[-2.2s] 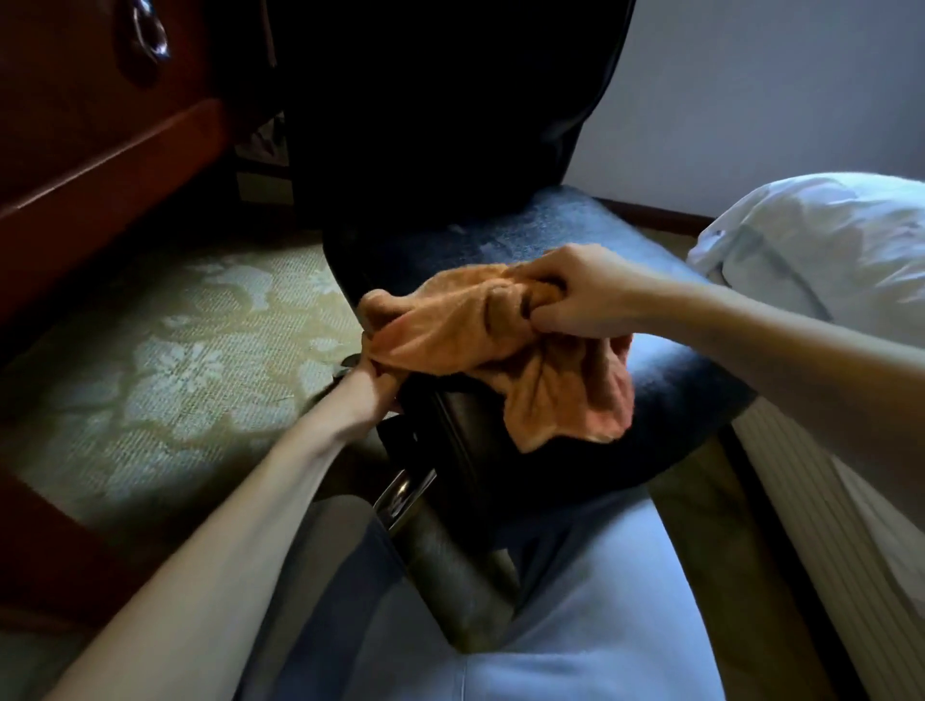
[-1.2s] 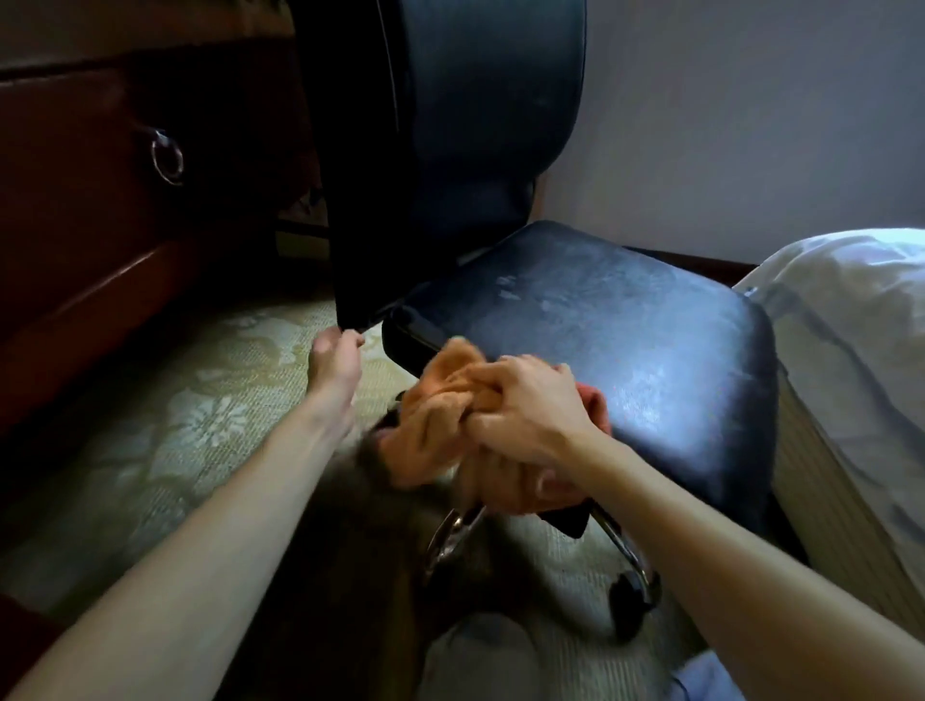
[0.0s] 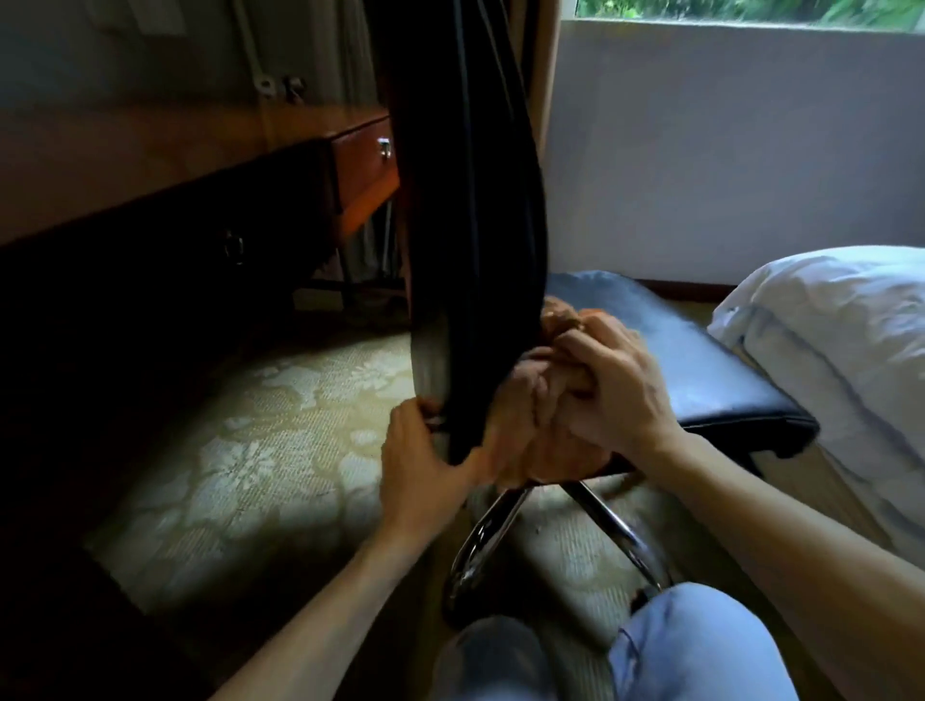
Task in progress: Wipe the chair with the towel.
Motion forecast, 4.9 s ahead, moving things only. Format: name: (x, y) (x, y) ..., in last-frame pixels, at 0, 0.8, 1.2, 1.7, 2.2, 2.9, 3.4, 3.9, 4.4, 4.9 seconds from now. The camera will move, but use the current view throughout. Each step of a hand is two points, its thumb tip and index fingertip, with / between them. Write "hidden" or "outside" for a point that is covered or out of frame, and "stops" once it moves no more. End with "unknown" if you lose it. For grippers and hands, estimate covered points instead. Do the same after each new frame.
orange towel: (546, 405) (922, 203) hidden hidden hidden hidden outside outside outside outside
black office chair: (513, 304) outside hidden hidden hidden hidden outside outside outside outside
left hand: (495, 442)/(445, 416) outside outside unknown
right hand: (553, 386)/(553, 357) outside unknown

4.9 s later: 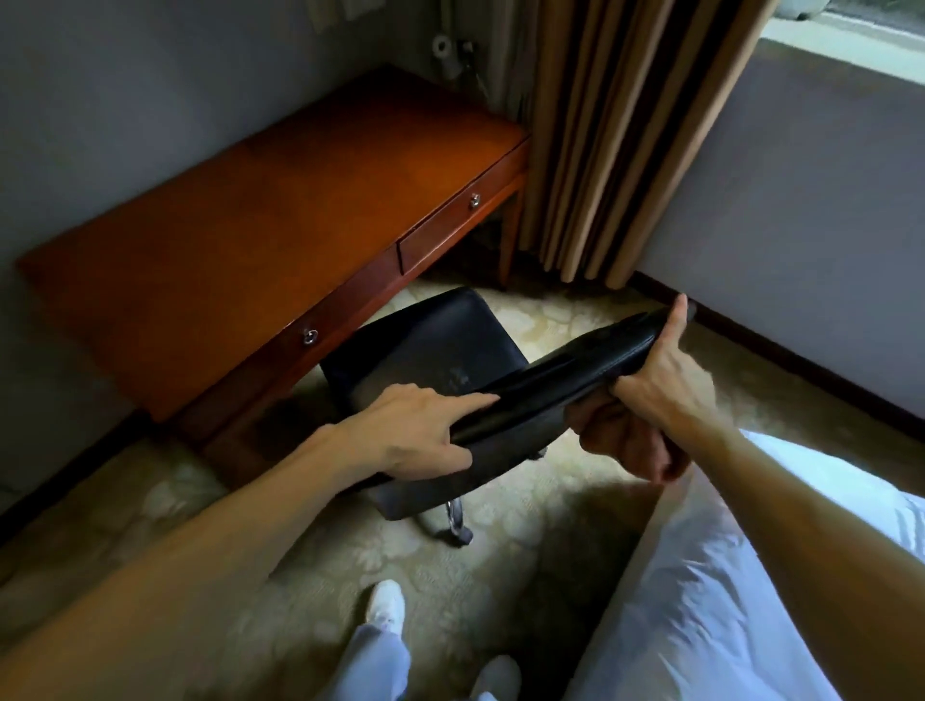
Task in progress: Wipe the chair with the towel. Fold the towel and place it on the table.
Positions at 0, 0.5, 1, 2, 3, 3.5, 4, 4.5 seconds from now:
orange towel: (629, 437) (507, 342) (458, 305) (439, 352) outside outside outside outside
black office chair: (470, 397) (370, 351) (381, 297) (381, 287) (383, 259) stops
left hand: (465, 444)/(502, 385) (336, 341)/(368, 299) (397, 252)/(398, 223) (322, 245)/(329, 249) outside outside outside outside
right hand: (620, 373)/(683, 302) (484, 287)/(534, 220) (437, 262)/(460, 197) (425, 318)/(433, 308) outside/(23, 354) outside outside (42, 104)/(18, 135)

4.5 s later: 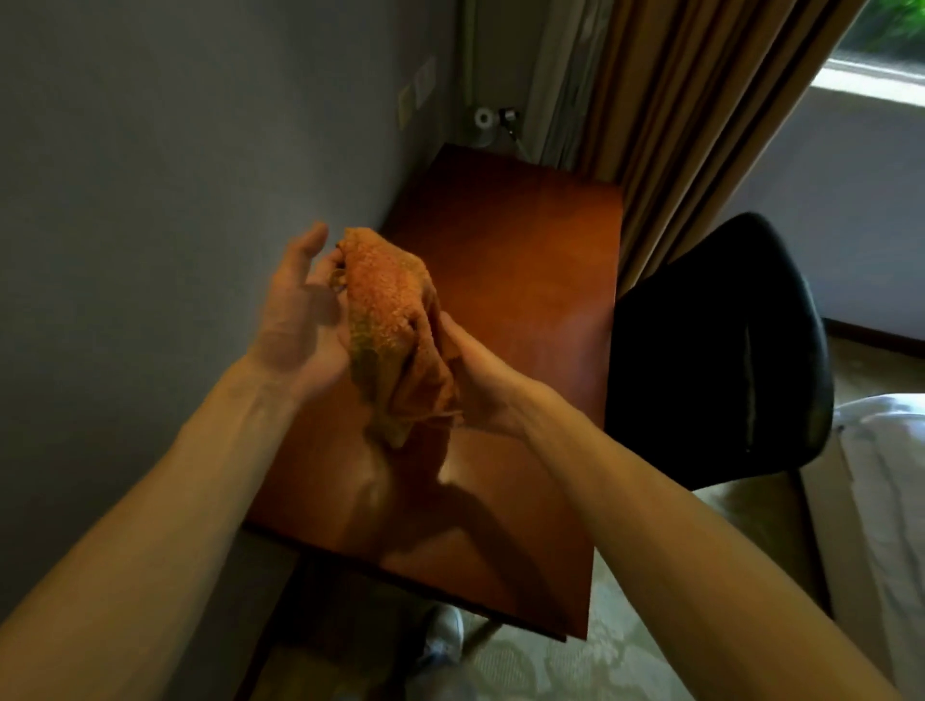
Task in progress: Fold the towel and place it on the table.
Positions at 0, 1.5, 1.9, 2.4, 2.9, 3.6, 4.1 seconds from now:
orange towel: (396, 332) (394, 368) (386, 424) (403, 398) (407, 407) (328, 479) (334, 501)
left hand: (333, 228)/(376, 247) (296, 402)/(286, 406) (282, 467)/(257, 462) (335, 338)/(309, 345) (358, 376)/(336, 395) (272, 439)/(264, 436) (284, 491)/(272, 456)
right hand: (438, 315)/(403, 361) (447, 426)/(463, 391) (466, 498)/(468, 493) (465, 372)/(481, 375) (455, 388)/(479, 402) (379, 473)/(392, 463) (417, 485)/(457, 481)

